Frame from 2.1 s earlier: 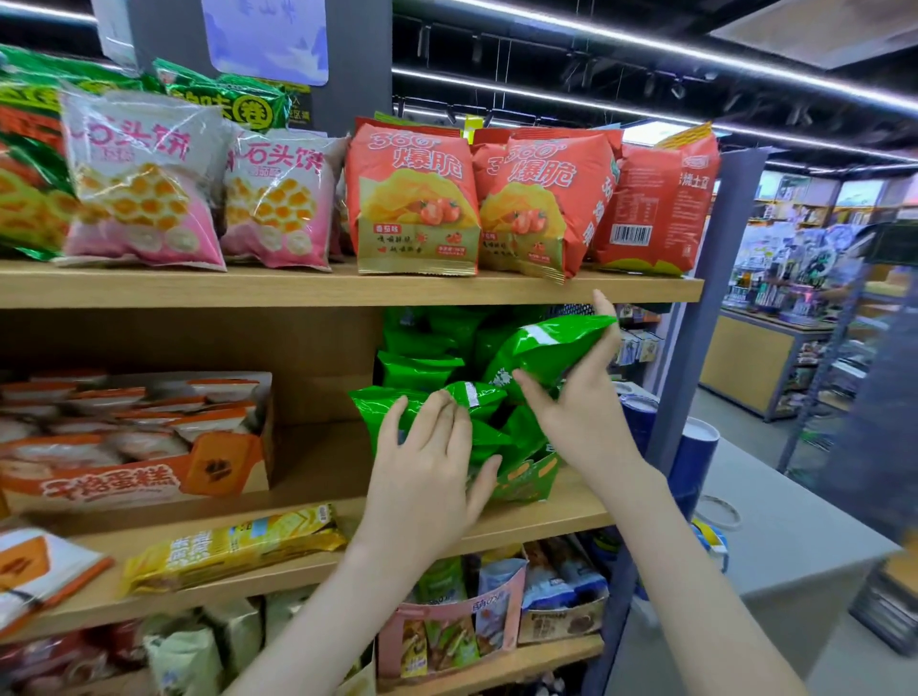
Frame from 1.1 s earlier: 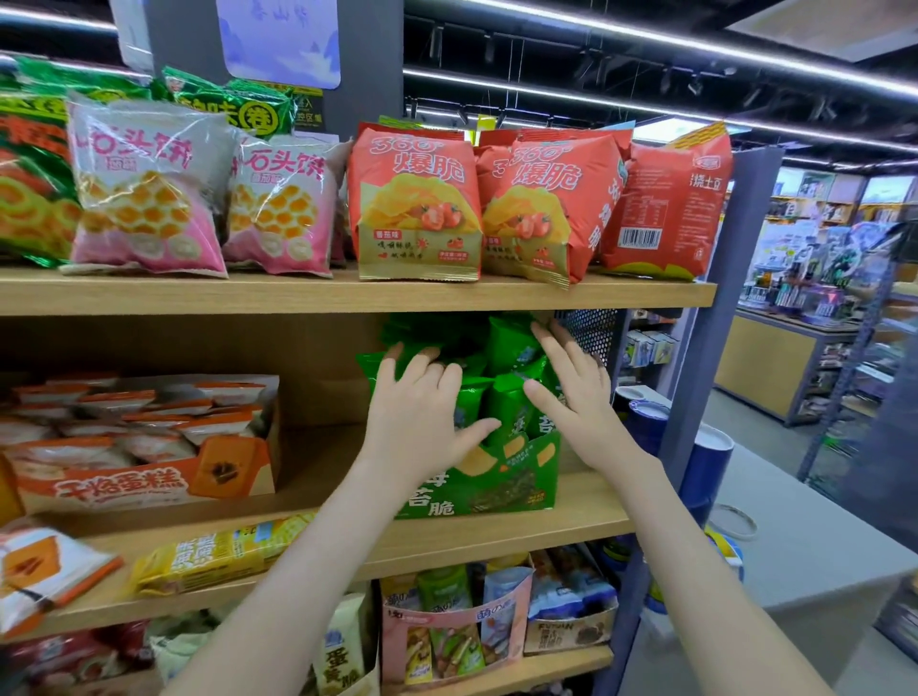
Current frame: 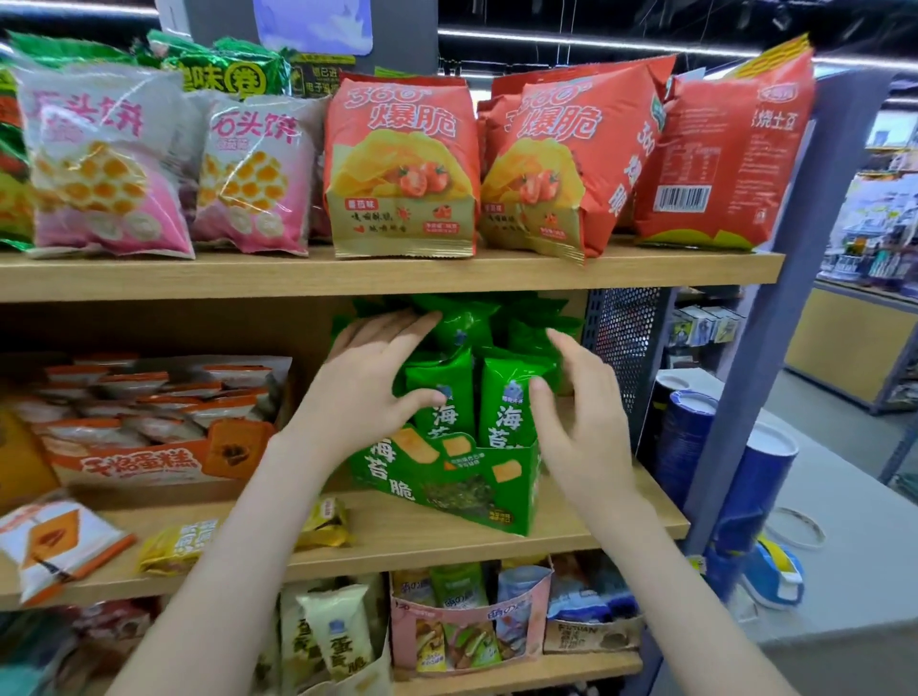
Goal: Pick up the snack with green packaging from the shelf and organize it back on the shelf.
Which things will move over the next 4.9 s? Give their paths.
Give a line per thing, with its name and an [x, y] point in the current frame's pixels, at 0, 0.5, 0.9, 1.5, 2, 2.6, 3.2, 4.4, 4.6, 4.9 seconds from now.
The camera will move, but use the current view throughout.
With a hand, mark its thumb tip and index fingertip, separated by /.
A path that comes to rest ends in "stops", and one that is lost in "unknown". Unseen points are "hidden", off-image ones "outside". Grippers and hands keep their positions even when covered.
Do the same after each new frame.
green cardboard display box: [452, 474] [457, 474] [471, 479] [442, 461] [494, 486] [510, 489] [489, 491] stops
left hand: [448, 393]/[432, 310] [431, 351]/[436, 326] [428, 373]/[439, 341] [518, 415]/[471, 352] [407, 385]/[397, 331] [546, 411]/[530, 367] [499, 408]/[511, 377] [513, 418]/[479, 364] [514, 418]/[483, 361] [514, 422]/[482, 334]
right hand: [536, 381]/[549, 324] [506, 348]/[495, 310] [489, 393]/[481, 356] [495, 416]/[538, 345] [530, 415]/[530, 353] [583, 367]/[558, 336] [559, 369]/[528, 337] [577, 332]/[549, 341] [594, 326]/[564, 335] [577, 337]/[557, 345]

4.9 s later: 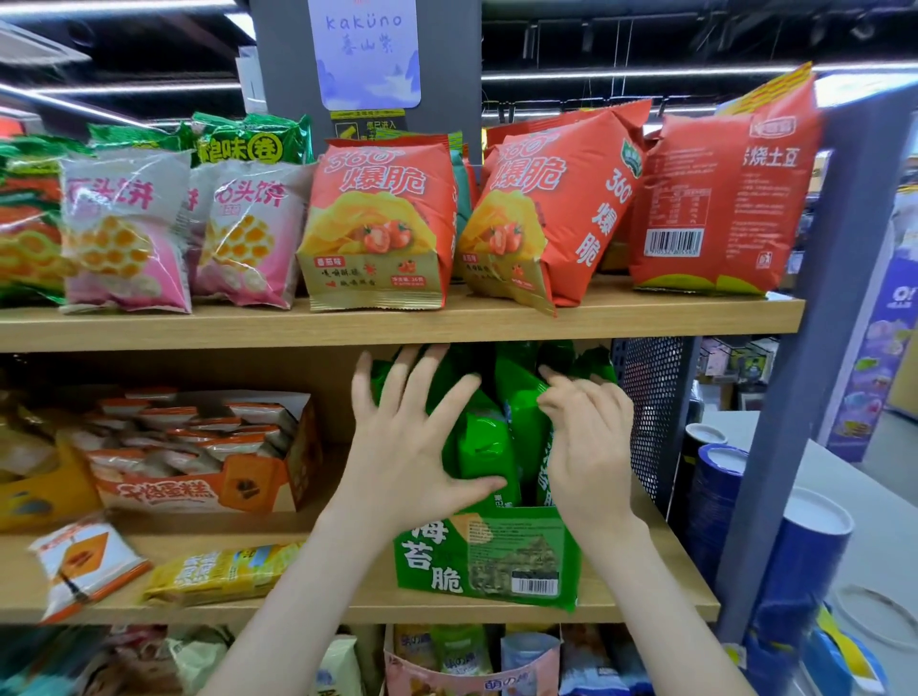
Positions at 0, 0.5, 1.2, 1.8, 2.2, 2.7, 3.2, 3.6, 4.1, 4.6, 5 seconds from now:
green seaweed snack packet: [522, 409] [509, 402] [495, 402] [499, 409] [499, 415] [515, 411] [507, 421] [522, 422] [491, 427] [505, 420] [552, 376]
left hand: [499, 475]/[469, 381] [487, 465]/[469, 397] [462, 466]/[454, 394] [473, 473]/[454, 392] [468, 474]/[451, 392] [470, 471]/[456, 389] [461, 469]/[445, 392] [453, 458]/[444, 379] [451, 458]/[448, 378] [447, 471]/[439, 391] [460, 461]/[452, 372]
right hand: [562, 389]/[546, 395] [511, 440]/[519, 390] [500, 421]/[508, 383] [485, 435]/[519, 395] [498, 432]/[529, 401] [513, 419]/[543, 389] [500, 447]/[533, 416] [515, 432]/[554, 414] [466, 475]/[511, 408] [478, 473]/[515, 410] [500, 438]/[542, 390]

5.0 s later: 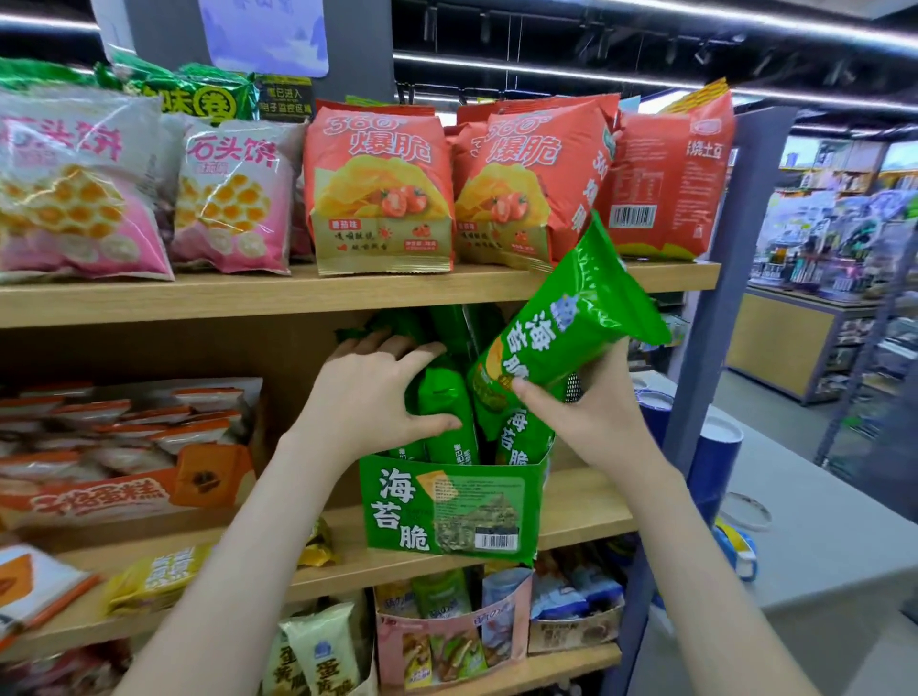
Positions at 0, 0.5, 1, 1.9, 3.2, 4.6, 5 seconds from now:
green seaweed snack packet: [556, 327] [537, 517] outside outside outside outside [529, 619]
left hand: [460, 417]/[440, 337] [505, 467]/[486, 404] outside outside outside outside [498, 608]/[515, 535]
right hand: [509, 387]/[552, 339] [533, 546]/[536, 418] outside outside outside outside/[451, 675] [522, 660]/[521, 582]

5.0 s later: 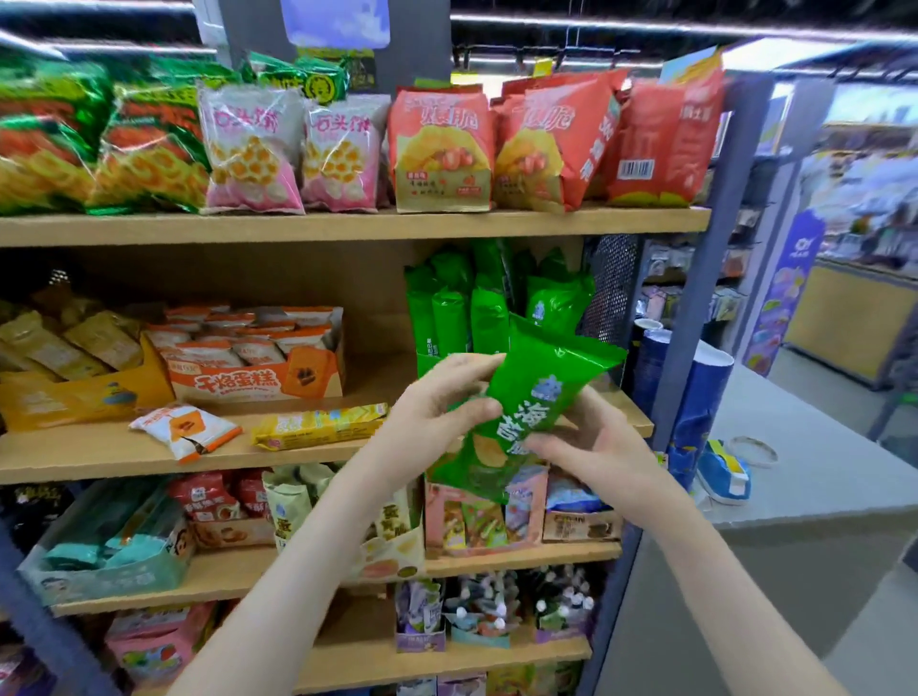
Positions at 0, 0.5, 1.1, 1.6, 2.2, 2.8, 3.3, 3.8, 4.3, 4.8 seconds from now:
green cardboard display box: [430, 366] [430, 366] [430, 366] [430, 366] [430, 366] [519, 364] [513, 388] [510, 384] [493, 390] [493, 388]
green seaweed snack packet: [524, 409] [588, 275] [527, 269] [513, 284] [511, 281] hidden hidden hidden hidden hidden
left hand: [505, 401]/[516, 353] [496, 299]/[478, 284] [490, 322]/[474, 303] [494, 323]/[472, 302] [490, 312]/[472, 296] [542, 324]/[522, 279] [525, 322]/[511, 294] [511, 305]/[499, 287] [540, 339]/[507, 280] [526, 341]/[498, 276]
right hand: [519, 439]/[521, 393] [564, 295]/[569, 286] [505, 296]/[561, 237] [519, 300]/[521, 267] [524, 314]/[512, 272] [545, 344]/[548, 283] [539, 335]/[558, 313] [544, 317]/[564, 294] [538, 340]/[547, 320] [550, 300]/[569, 292]

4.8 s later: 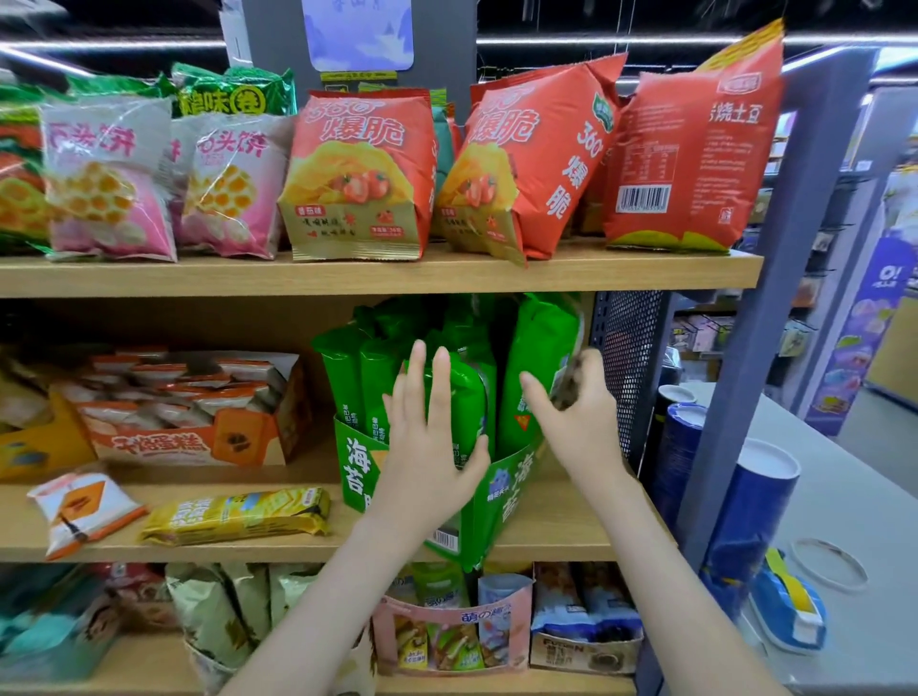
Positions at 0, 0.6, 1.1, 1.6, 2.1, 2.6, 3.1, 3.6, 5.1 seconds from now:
green cardboard display box: [438, 495] [439, 486] [421, 479] stops
green seaweed snack packet: [538, 366] [530, 353] [460, 522] outside outside [3, 591] outside outside outside
white and orange cake packet: [85, 508] [85, 508] [85, 508] [85, 508] [85, 508] [85, 508] [85, 508] [85, 508] [99, 486]
long yellow snack packet: [237, 515] [237, 515] [237, 515] [237, 515] [237, 515] [237, 515] [223, 496] [239, 488] [234, 484]
left hand: [485, 432]/[438, 347] [476, 438]/[444, 376] [485, 533]/[444, 441] outside outside/[204, 665] [72, 581]/[46, 580] outside [6, 499]/[9, 486] [17, 501]/[20, 459]
right hand: [523, 376]/[549, 367] [503, 402]/[547, 329] [450, 518]/[454, 446] outside/[337, 671] outside/[247, 638] [90, 692]/[145, 554] [225, 502]/[227, 476] [147, 511]/[171, 470] [97, 540]/[119, 508]

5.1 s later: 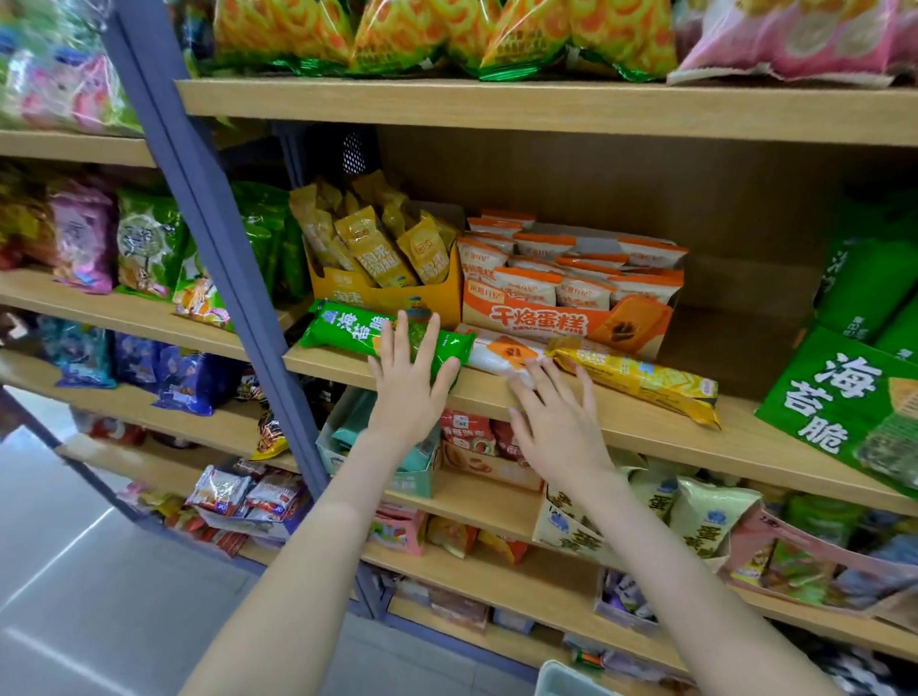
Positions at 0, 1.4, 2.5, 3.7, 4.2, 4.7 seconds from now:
green cardboard display box: [853, 409] outside outside outside stops
green seaweed snack packet: [387, 339] [503, 384] stops
green seaweed snack packet: outside outside outside outside [744, 654] [748, 632]
left hand: [455, 356]/[434, 315] outside outside outside outside/[778, 612] outside/[765, 602]
right hand: [513, 405]/[513, 377] outside outside outside [894, 605]/[849, 572] [891, 580]/[878, 589]

